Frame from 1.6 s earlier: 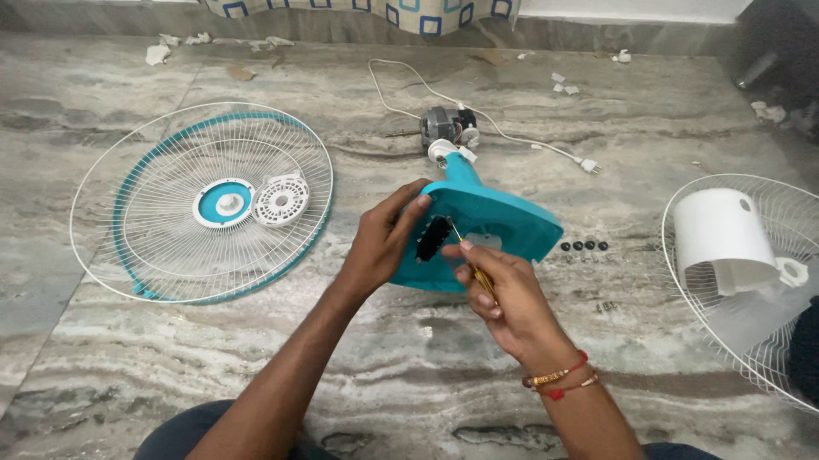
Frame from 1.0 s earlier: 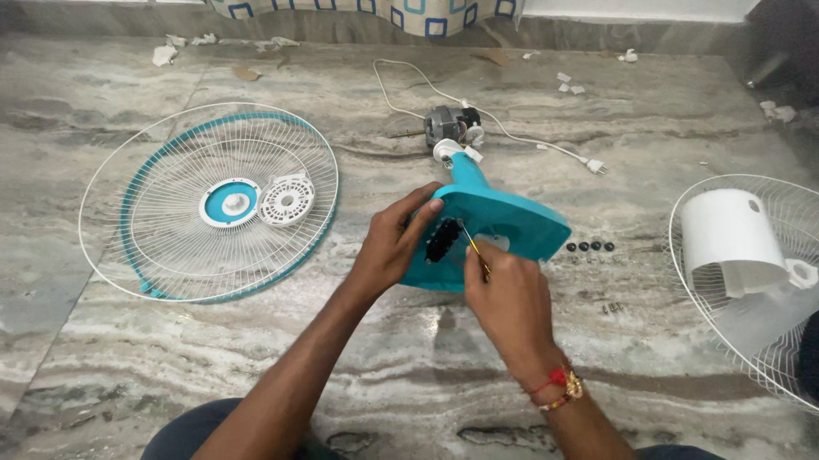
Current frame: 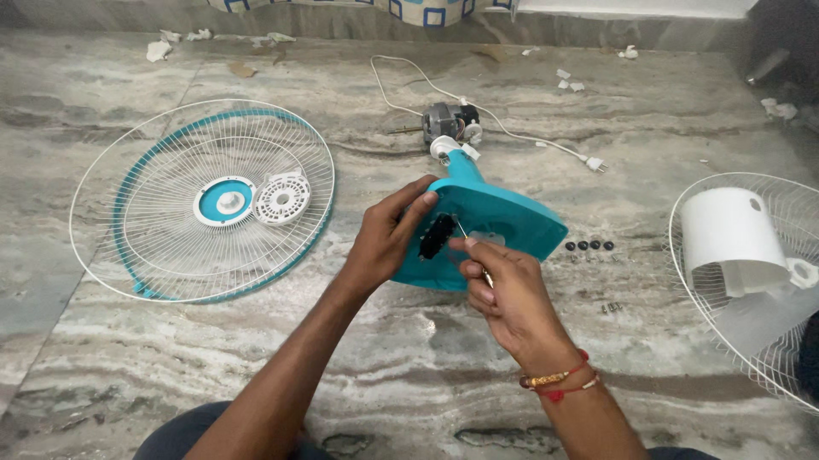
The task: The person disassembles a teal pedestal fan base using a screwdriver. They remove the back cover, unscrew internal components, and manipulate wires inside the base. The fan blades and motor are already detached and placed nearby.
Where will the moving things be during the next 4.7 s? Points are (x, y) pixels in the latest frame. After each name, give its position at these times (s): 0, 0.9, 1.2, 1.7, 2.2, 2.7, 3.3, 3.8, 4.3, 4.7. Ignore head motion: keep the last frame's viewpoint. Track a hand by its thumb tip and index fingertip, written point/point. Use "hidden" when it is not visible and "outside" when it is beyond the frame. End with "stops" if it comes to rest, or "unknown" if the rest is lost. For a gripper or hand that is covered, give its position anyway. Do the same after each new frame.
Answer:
teal fan base with motor: (480, 229) (477, 231) (478, 229) (484, 228) (471, 224) (474, 219) (456, 234) (456, 234) (474, 223) (476, 220)
yellow-handled screwdriver: (477, 258) (472, 251) (474, 260) (472, 243) (474, 257) (474, 248) (468, 256) (469, 260) (472, 255) (474, 239)
left hand: (431, 198)/(441, 183) (430, 199)/(440, 183) (430, 199)/(440, 182) (436, 201)/(442, 183) (423, 185)/(430, 168) (428, 187)/(430, 161) (425, 195)/(422, 173) (430, 198)/(431, 169) (428, 183)/(428, 162) (426, 183)/(427, 161)
right hand: (473, 243)/(453, 246) (471, 250)/(455, 256) (469, 247)/(452, 251) (476, 258)/(481, 237) (474, 237)/(453, 246) (472, 229)/(454, 235) (465, 237)/(446, 243) (465, 241)/(447, 246) (472, 232)/(452, 239) (462, 232)/(460, 234)

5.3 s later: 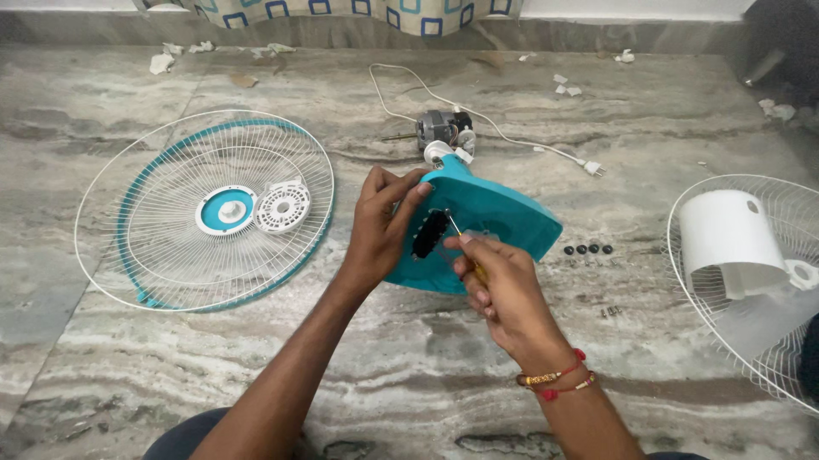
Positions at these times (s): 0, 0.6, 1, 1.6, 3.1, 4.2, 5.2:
yellow-handled screwdriver: (472, 258) (472, 257) (466, 244) (467, 244) (472, 265) (479, 262) (469, 236)

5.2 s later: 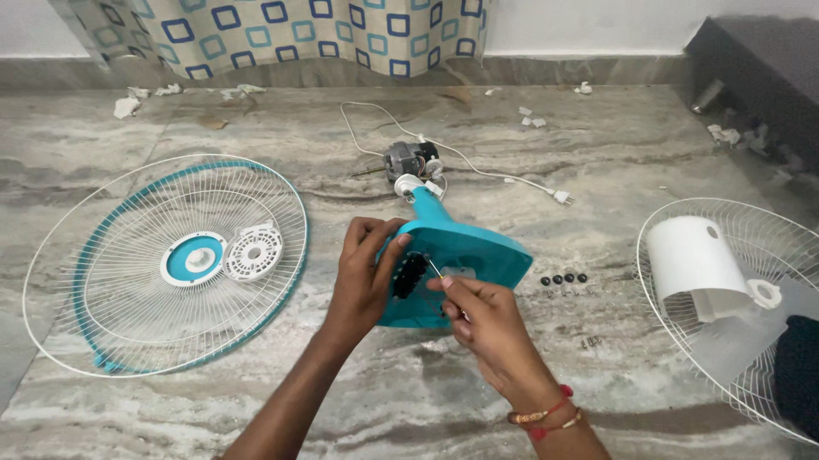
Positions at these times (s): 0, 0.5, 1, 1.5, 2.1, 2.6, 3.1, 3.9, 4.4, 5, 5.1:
yellow-handled screwdriver: (447, 285) (446, 287) (450, 295) (451, 299) (444, 287) (451, 298) (451, 300) (452, 300) (451, 301) (442, 286) (443, 282)
right hand: (446, 280)/(428, 288) (447, 288)/(433, 295) (453, 283)/(430, 291) (449, 282)/(427, 290) (440, 287)/(426, 299) (446, 282)/(429, 296) (445, 282)/(427, 298) (448, 283)/(428, 298) (445, 285)/(427, 301) (439, 285)/(433, 295) (445, 293)/(455, 284)

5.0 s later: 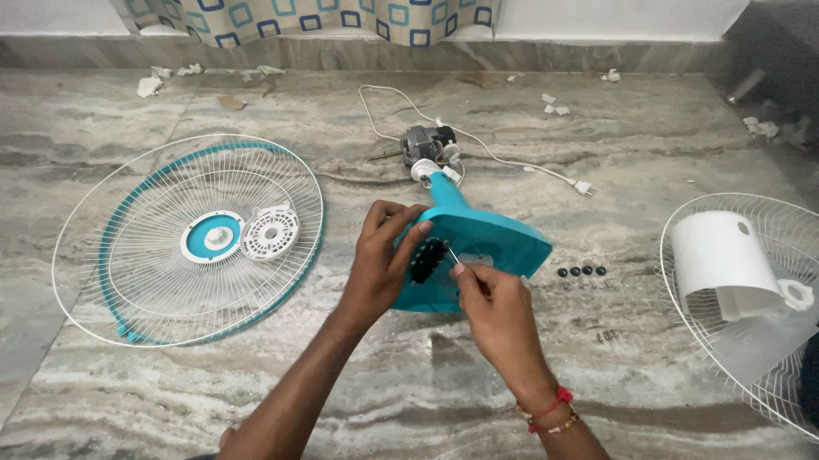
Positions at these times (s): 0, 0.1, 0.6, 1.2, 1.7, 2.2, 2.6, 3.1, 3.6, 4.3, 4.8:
teal fan base with motor: (470, 253) (474, 252) (467, 253) (467, 254) (467, 254) (454, 252) (457, 252) (458, 252) (459, 250) (451, 254) (451, 254)
yellow-handled screwdriver: (462, 268) (464, 264) (474, 291) (472, 289) (473, 288) (462, 280) (453, 262) (456, 266) (459, 264) (460, 273) (457, 264)
left hand: (427, 228)/(426, 210) (432, 229)/(431, 211) (426, 226)/(425, 206) (424, 225)/(423, 206) (424, 225)/(427, 208) (414, 217)/(418, 194) (420, 220)/(425, 193) (421, 226)/(428, 197) (411, 222)/(426, 194) (416, 234)/(425, 203) (418, 229)/(427, 200)
right hand: (459, 267)/(452, 277) (465, 275)/(476, 267) (475, 274)/(452, 283) (470, 275)/(447, 280) (473, 270)/(450, 279) (462, 258)/(438, 269) (448, 266)/(448, 267) (448, 267)/(447, 260) (455, 263)/(448, 264) (463, 267)/(445, 276) (459, 280)/(465, 256)

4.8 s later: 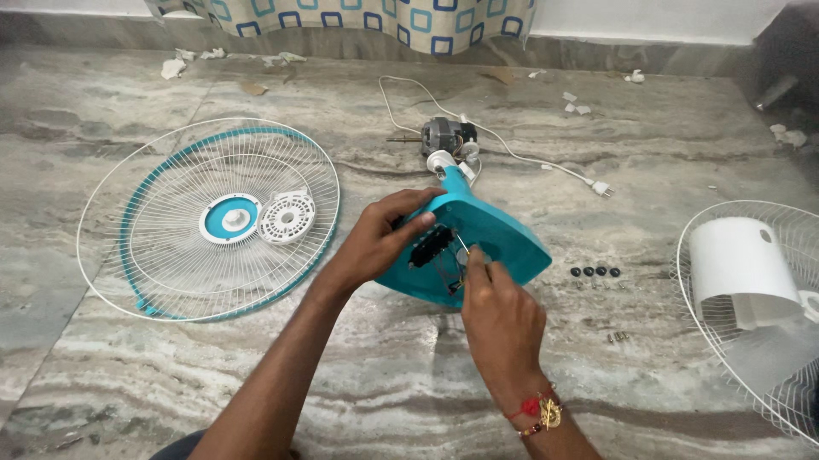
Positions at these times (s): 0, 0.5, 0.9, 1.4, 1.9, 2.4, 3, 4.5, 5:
yellow-handled screwdriver: (470, 256) (480, 280) (482, 274) (471, 252) (472, 253) (476, 252) (475, 252) (486, 272) (473, 256)
right hand: (470, 272)/(478, 249) (476, 258)/(458, 271) (479, 252)/(464, 261) (466, 259)/(463, 255) (462, 262)/(460, 258) (472, 252)/(464, 266) (470, 254)/(461, 263) (483, 250)/(460, 258) (468, 254)/(468, 247)

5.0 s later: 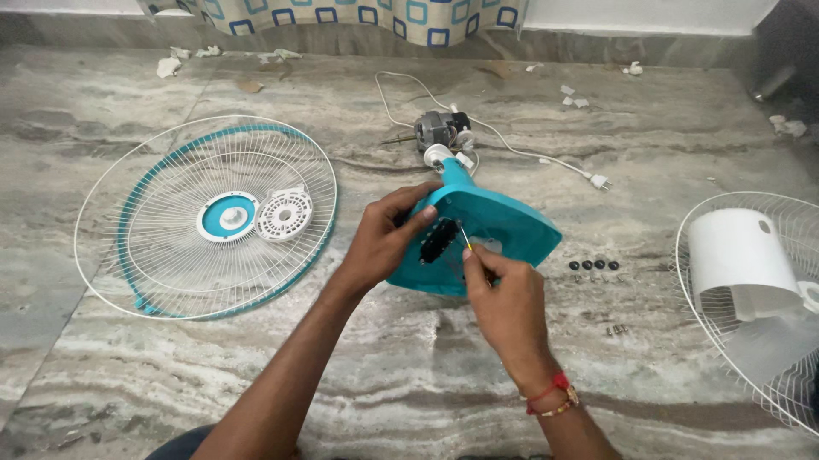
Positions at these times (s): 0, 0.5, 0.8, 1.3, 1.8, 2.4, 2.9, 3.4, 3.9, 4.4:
teal fan base with motor: (475, 236) (472, 239) (472, 239) (473, 238) (471, 237) (470, 236) (471, 218) (461, 214) (462, 222) (455, 219)
yellow-handled screwdriver: (471, 250) (480, 255) (474, 250) (474, 250) (472, 249) (472, 245) (472, 225) (467, 232) (460, 213) (585, 247)
left hand: (434, 211)/(440, 185) (431, 212)/(438, 184) (431, 211)/(438, 184) (430, 212)/(437, 185) (430, 211)/(438, 184) (432, 205)/(438, 179) (409, 179)/(414, 154) (395, 169)/(401, 148) (404, 176)/(408, 149) (390, 164)/(394, 143)
right hand: (465, 249)/(465, 241) (465, 248)/(461, 247) (475, 252)/(462, 267) (478, 251)/(463, 267) (475, 250)/(460, 267) (474, 245)/(464, 250) (461, 227)/(467, 225) (466, 214)/(443, 222) (465, 231)/(472, 210) (562, 217)/(583, 192)

